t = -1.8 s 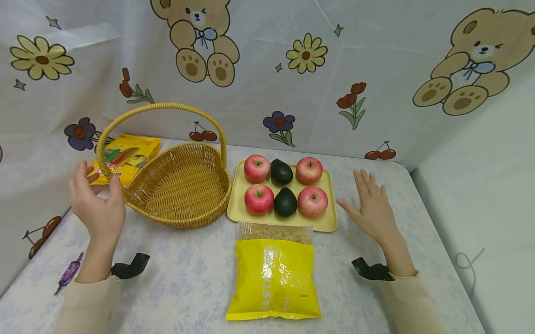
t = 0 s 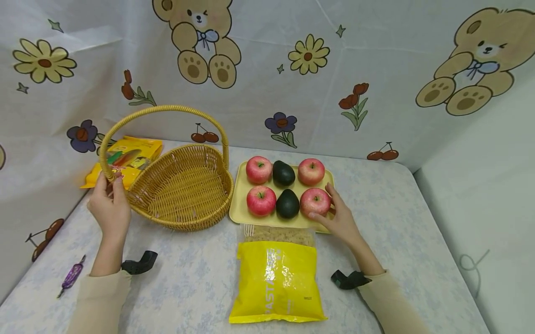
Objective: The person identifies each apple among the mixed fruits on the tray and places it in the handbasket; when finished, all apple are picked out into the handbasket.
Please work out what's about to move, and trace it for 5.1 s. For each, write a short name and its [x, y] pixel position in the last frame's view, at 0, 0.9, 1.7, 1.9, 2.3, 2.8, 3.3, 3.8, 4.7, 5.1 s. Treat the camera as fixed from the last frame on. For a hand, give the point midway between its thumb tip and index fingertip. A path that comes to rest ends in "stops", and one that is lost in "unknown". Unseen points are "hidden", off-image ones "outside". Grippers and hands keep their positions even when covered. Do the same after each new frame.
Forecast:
red apple: [315, 203] [319, 200] [271, 171] [233, 172] [196, 178] [172, 181] [167, 188] [169, 187] [165, 184] [165, 184]
right hand: [323, 199] [325, 199] [274, 171] [238, 171] [199, 177] [175, 182] [171, 187] [173, 186] [179, 180] [225, 173]

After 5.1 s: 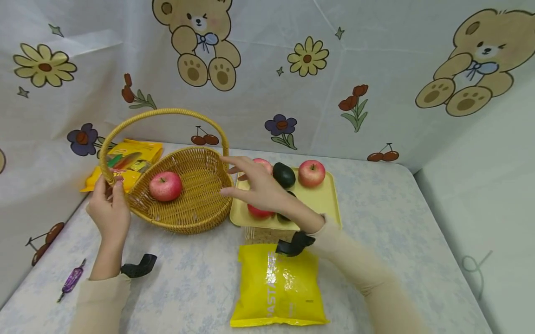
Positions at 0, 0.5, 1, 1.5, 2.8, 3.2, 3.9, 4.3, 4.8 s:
red apple: [311, 173] [311, 173] [311, 173] [311, 173] [311, 173] [312, 173] [312, 167] [305, 162] [270, 162]
right hand: [225, 175] [312, 155] [331, 159] [333, 160] [319, 167] [317, 169] [317, 163] [308, 158] [273, 158]

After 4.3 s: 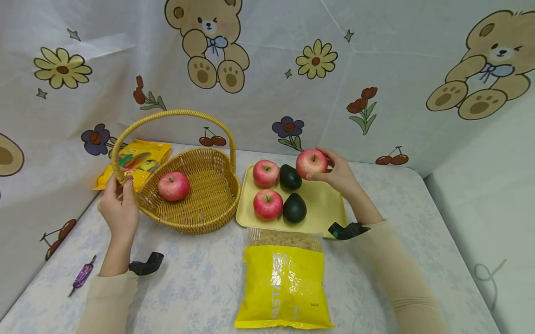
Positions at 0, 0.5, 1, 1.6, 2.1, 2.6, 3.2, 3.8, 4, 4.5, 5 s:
red apple: [312, 164] [277, 163] [218, 178] [186, 192] [179, 203] [179, 207] stops
right hand: [315, 160] [280, 160] [220, 174] [187, 190] [181, 200] [181, 204] [182, 204] [198, 194] [228, 187] [272, 183] [275, 187]

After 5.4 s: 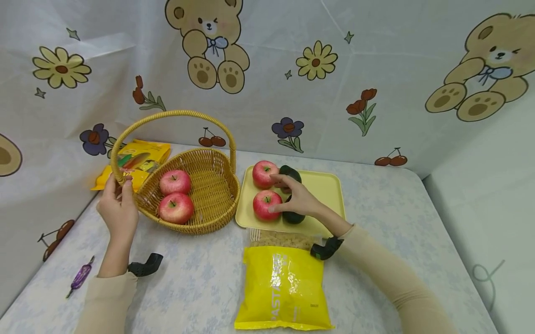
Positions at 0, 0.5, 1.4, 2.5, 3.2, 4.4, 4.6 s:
red apple: [267, 205] [267, 205] [267, 207] [260, 188] [213, 182] [200, 171] [201, 173]
right hand: [274, 193] [272, 198] [270, 203] [262, 185] [214, 178] [203, 168] [204, 170]

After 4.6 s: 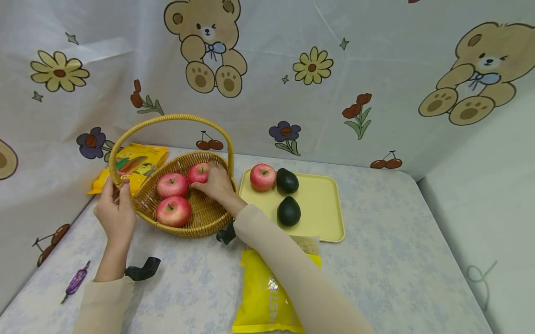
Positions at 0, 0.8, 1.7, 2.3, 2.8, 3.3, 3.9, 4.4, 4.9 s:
right hand: [202, 173] [204, 172] [207, 177] [258, 168] [274, 154] [271, 160] [268, 169] [265, 173] [265, 175]

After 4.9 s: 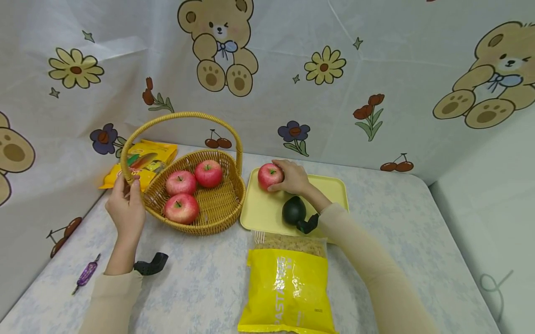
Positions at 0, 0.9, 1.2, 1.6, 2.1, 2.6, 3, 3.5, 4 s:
red apple: [270, 177] [272, 172] [275, 167] [280, 166] [265, 170] [231, 181] [220, 186] [213, 195] [213, 199]
right hand: [273, 174] [275, 171] [279, 166] [283, 164] [268, 168] [233, 178] [220, 185] [215, 195] [215, 198]

